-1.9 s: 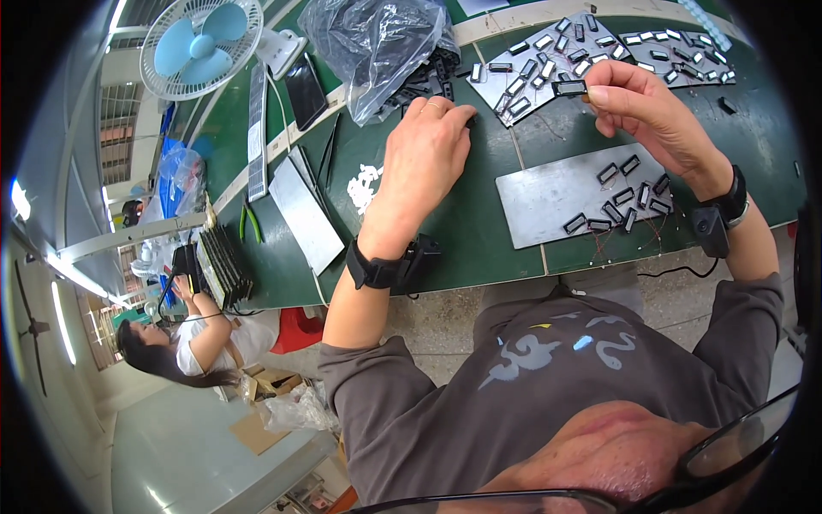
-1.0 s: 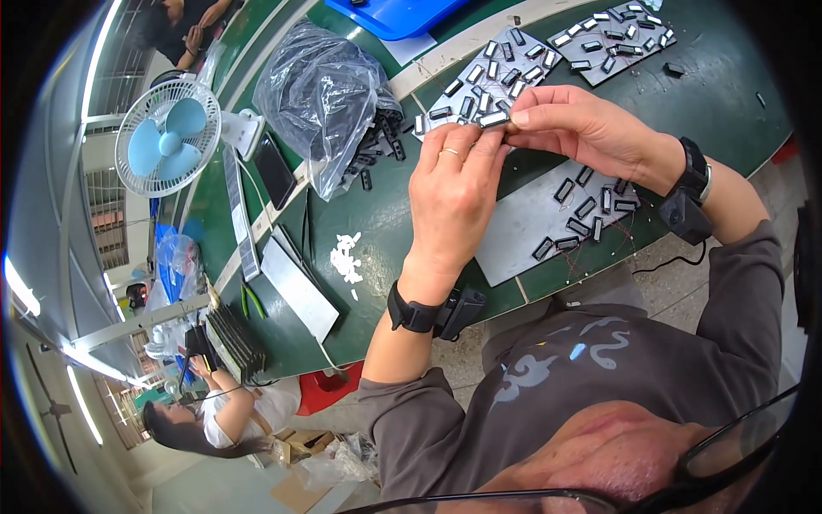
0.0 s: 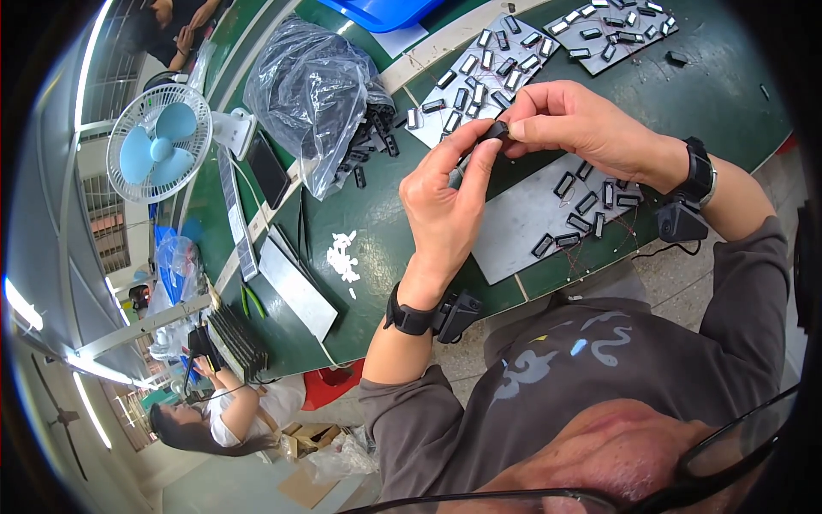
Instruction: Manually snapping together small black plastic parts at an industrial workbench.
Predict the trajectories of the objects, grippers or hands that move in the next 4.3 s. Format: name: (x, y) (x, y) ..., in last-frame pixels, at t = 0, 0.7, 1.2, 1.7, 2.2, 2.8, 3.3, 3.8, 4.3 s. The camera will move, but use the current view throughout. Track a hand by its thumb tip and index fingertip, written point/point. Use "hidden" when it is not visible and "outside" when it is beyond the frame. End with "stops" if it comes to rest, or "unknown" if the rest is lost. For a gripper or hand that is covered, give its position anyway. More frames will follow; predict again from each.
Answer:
black plastic housing: (493, 132) (496, 136) (509, 174) (574, 107) (549, 102) (569, 111) hidden hidden hidden
bunch of assembled black plastic parts: hidden hidden hidden (552, 116) (549, 117) (572, 121) (565, 111) outside outside
left hand: (492, 148)/(483, 126) (495, 150)/(480, 133) (510, 188)/(495, 182) (465, 143)/(450, 123) (464, 141)/(460, 130) (465, 151)/(464, 140) (428, 172)/(431, 161) (377, 201)/(382, 192) (416, 195)/(412, 186)
right hand: (515, 130)/(520, 136) (522, 139)/(498, 109) (534, 180)/(508, 156) (590, 118)/(596, 102) (571, 131)/(580, 108) (575, 135)/(578, 103) (565, 131)/(574, 104) (538, 10)/outside outside

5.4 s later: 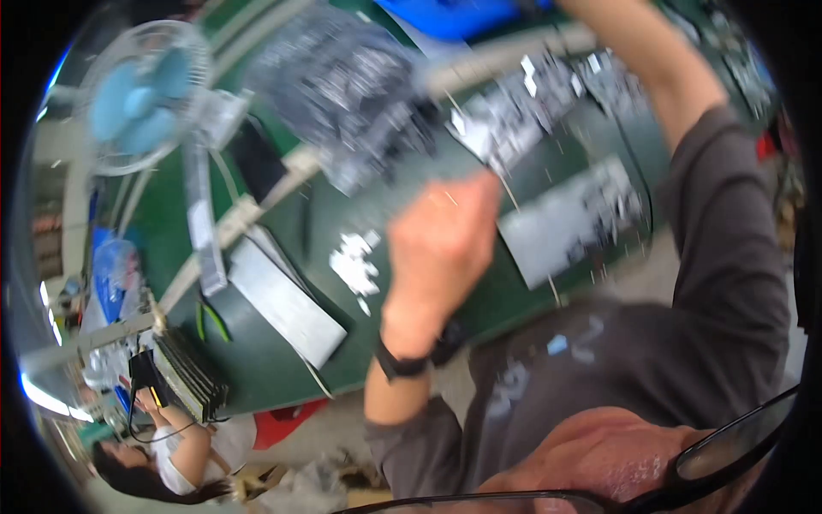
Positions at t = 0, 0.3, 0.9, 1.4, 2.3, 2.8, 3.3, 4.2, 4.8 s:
small black and silver wired speaker: (563, 250) (563, 250) hidden hidden (528, 182) (531, 179) (532, 178) (542, 157) (540, 131)
left hand: (492, 206)/(493, 196) (475, 200)/(475, 190) (550, 252)/(549, 244) (524, 194)/(528, 185) (519, 182)/(523, 176) (525, 178)/(528, 175) (524, 179)/(527, 176) (483, 153)/(486, 152) (422, 180)/(413, 178)

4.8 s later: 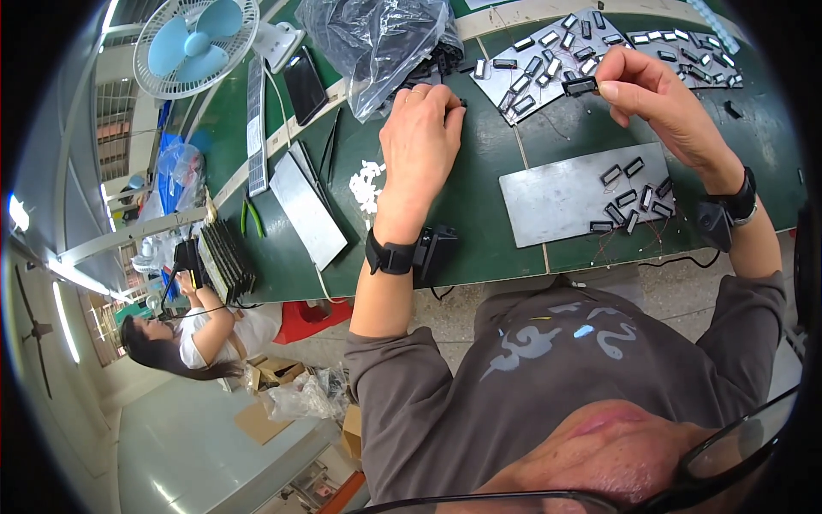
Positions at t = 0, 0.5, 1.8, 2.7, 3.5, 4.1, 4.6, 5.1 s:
small black and silver wired speaker: (579, 86) (578, 72) (573, 101) (570, 108) hidden hidden hidden hidden
black plastic housing: (460, 104) (553, 107) (565, 102) (563, 109) (573, 116) (620, 107) (627, 121) (630, 120)
small black and silver wired speaker: (610, 173) (610, 173) (610, 173) (610, 173) (610, 173) (610, 173) (590, 151) (566, 128)
left hand: (458, 111)/(449, 107) (542, 116)/(545, 53) (559, 119)/(555, 92) (558, 123)/(553, 97) (564, 132)/(547, 122) (588, 154)/(578, 143) (611, 189)/(611, 177) (583, 137)/(576, 127)
right hand: (603, 89)/(610, 95) (609, 76)/(592, 79) (585, 104)/(585, 112) (582, 114)/(580, 118) (592, 126)/(582, 96) (633, 124)/(625, 107) (642, 125)/(639, 112) (638, 106)/(627, 86)

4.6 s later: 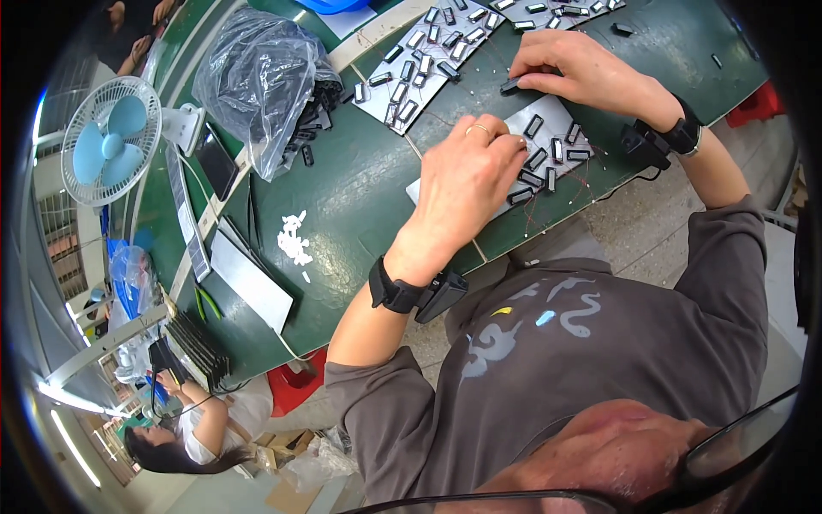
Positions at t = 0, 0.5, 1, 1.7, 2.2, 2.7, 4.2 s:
small black and silver wired speaker: (482, 129) (449, 116) (452, 108) (448, 111) (448, 110) (446, 107) (453, 96)
left hand: (519, 157)/(515, 145) (470, 118)/(460, 111) (455, 121)/(447, 108) (443, 112)/(458, 106) (445, 110)/(452, 111) (439, 106)/(442, 109) (437, 100)/(436, 106)
right hand: (529, 83)/(523, 73) (514, 66)/(497, 51) (475, 106)/(465, 92) (477, 96)/(472, 88) (471, 73)/(446, 65) (476, 105)/(466, 99) (465, 95)/(468, 101)

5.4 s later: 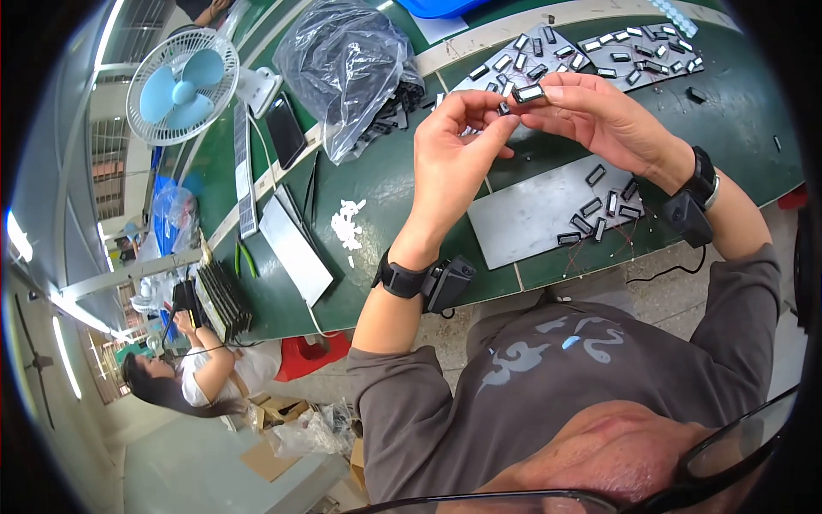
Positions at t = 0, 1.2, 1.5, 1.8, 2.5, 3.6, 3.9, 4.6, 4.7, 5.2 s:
small black and silver wired speaker: (528, 93) (528, 123) (525, 127) hidden hidden hidden hidden hidden hidden hidden
black plastic housing: (505, 109) (519, 126) (516, 129) (523, 133) (528, 143) (585, 141) (584, 126) (582, 131) hidden hidden
small black and silver wired speaker: (596, 175) (596, 175) (596, 175) (596, 175) (596, 175) (596, 175) (596, 175) (557, 138) (552, 135) (539, 138)
left hand: (514, 121)/(504, 105) (522, 140)/(513, 117) (517, 142)/(509, 122) (519, 145)/(513, 125) (533, 160)/(509, 155) (533, 142)/(522, 143) (549, 160)/(541, 159) (556, 149)/(545, 146) (541, 141)/(533, 136) (528, 141)/(534, 131)
right hand: (555, 88)/(531, 95) (536, 123)/(539, 133) (532, 128)/(536, 137) (532, 132)/(534, 134) (546, 145)/(542, 129) (599, 143)/(594, 129) (601, 134)/(592, 115) (571, 85)/(557, 97) (563, 115)/(555, 133) (565, 136)/(570, 131)

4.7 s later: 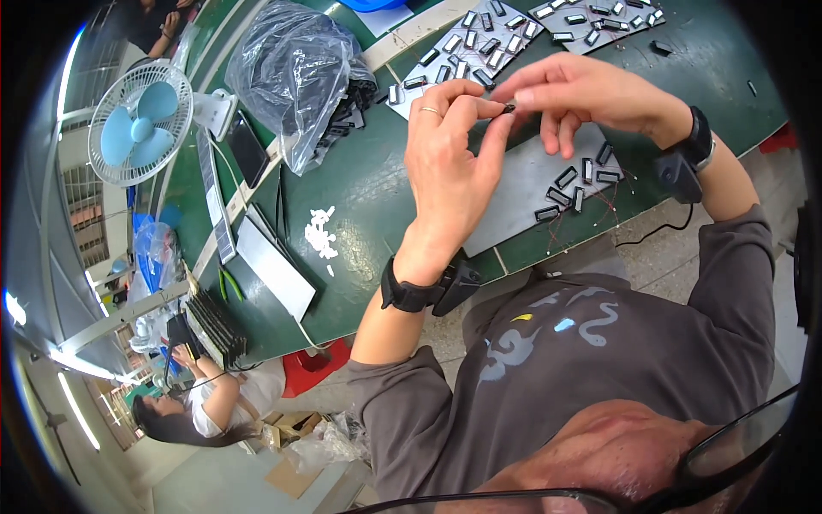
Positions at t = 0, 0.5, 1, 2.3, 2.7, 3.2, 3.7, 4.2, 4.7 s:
small black and silver wired speaker: (507, 108) (495, 114) (500, 114) (500, 74) (499, 43) (495, 58) (505, 93) (504, 99) hidden
black plastic housing: hidden hidden hidden (417, 100) (482, 80) (498, 88) (494, 100) (494, 104) (505, 103)
left hand: (499, 117)/(488, 113) (485, 119)/(490, 107) (488, 117)/(498, 108) (415, 116)/(403, 104) (464, 78)/(466, 74) (493, 102)/(490, 76) (497, 114)/(490, 90) (495, 116)/(489, 94) (498, 129)/(484, 111)
right hand: (517, 86)/(512, 106) (523, 108)/(528, 102) (516, 114)/(527, 119) (529, 75)/(530, 83) (533, 47)/(520, 54) (528, 55)/(524, 67) (514, 95)/(525, 107) (515, 103)/(519, 111) (525, 117)/(521, 98)

